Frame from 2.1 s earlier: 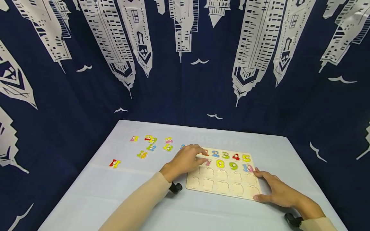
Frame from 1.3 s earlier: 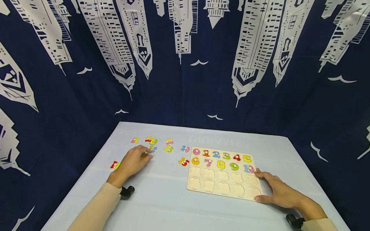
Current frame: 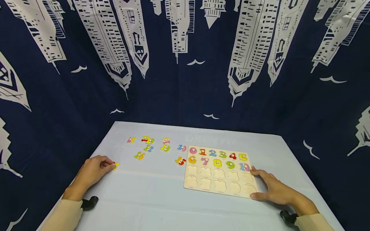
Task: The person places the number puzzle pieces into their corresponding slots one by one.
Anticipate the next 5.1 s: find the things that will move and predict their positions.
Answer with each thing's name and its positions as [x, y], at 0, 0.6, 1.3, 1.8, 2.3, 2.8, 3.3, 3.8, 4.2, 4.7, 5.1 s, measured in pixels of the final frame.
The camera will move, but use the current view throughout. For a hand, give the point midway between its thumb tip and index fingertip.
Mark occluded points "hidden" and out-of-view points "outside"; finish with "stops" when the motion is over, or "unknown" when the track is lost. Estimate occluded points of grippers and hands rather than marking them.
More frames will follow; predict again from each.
yellow and red number 11 puzzle piece: [114, 165] [119, 165] [145, 161] [176, 165] [190, 169] stops
left hand: [118, 166] [124, 166] [149, 161] [180, 165] [194, 168] [197, 169] [195, 168] [171, 153] [154, 147] stops

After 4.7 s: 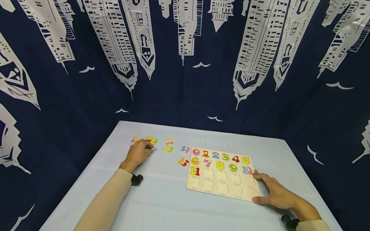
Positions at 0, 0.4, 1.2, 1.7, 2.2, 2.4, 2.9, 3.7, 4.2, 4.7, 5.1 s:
green and blue number 12 puzzle piece: [152, 150] [153, 151] [171, 156] [196, 167] [209, 173] stops
left hand: [157, 149] [158, 150] [176, 156] [200, 166] [213, 172] [214, 172] [213, 173] [201, 160] [177, 150] [174, 149] [173, 151]

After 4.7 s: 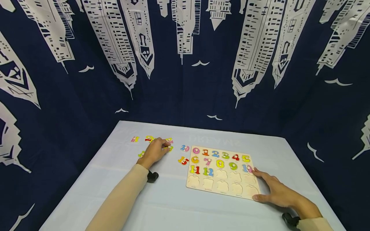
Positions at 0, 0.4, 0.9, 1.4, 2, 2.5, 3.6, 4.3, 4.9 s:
yellow and green number 13 puzzle piece: [169, 148] [169, 151] [170, 153] [187, 160] [215, 170] [224, 175] stops
left hand: [174, 148] [173, 150] [175, 152] [192, 159] [220, 168] [228, 174] [227, 174] [227, 173] [227, 171]

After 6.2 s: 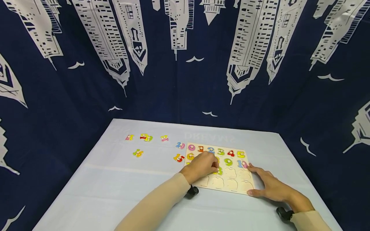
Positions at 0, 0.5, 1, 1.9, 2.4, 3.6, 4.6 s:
pink and yellow number 14 puzzle piece: [165, 138] [165, 138] [165, 138] [165, 138] [166, 143] [212, 159] [233, 173]
left hand: [222, 170] [221, 170] [204, 159] [170, 140] [170, 143] [217, 159] [236, 173]

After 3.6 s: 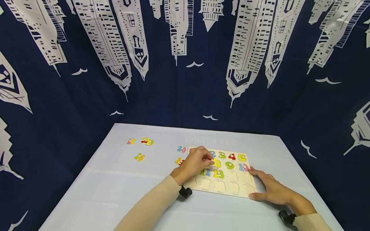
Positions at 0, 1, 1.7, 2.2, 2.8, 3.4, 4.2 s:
pink and yellow number 14 puzzle piece: [213, 162] [234, 175] stops
orange and red number 15 puzzle piece: [179, 161] [179, 161] [179, 161] [179, 161] [179, 161] [181, 161] [203, 161]
left hand: [217, 161] [237, 176] [230, 172] [207, 163] [186, 161] [186, 161] [209, 160]

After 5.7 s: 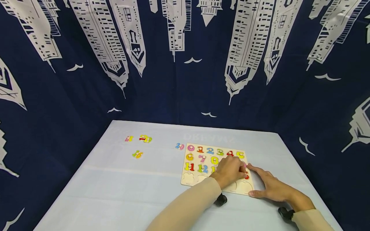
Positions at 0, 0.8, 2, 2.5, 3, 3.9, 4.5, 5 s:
green and yellow number 16 puzzle piece: [138, 155] [138, 155] [138, 155] [138, 154] [138, 156] [155, 158] [183, 170] [189, 177]
left hand: [249, 175] [239, 171] [149, 152] [141, 155] [142, 157] [160, 158] [187, 170] [194, 178]

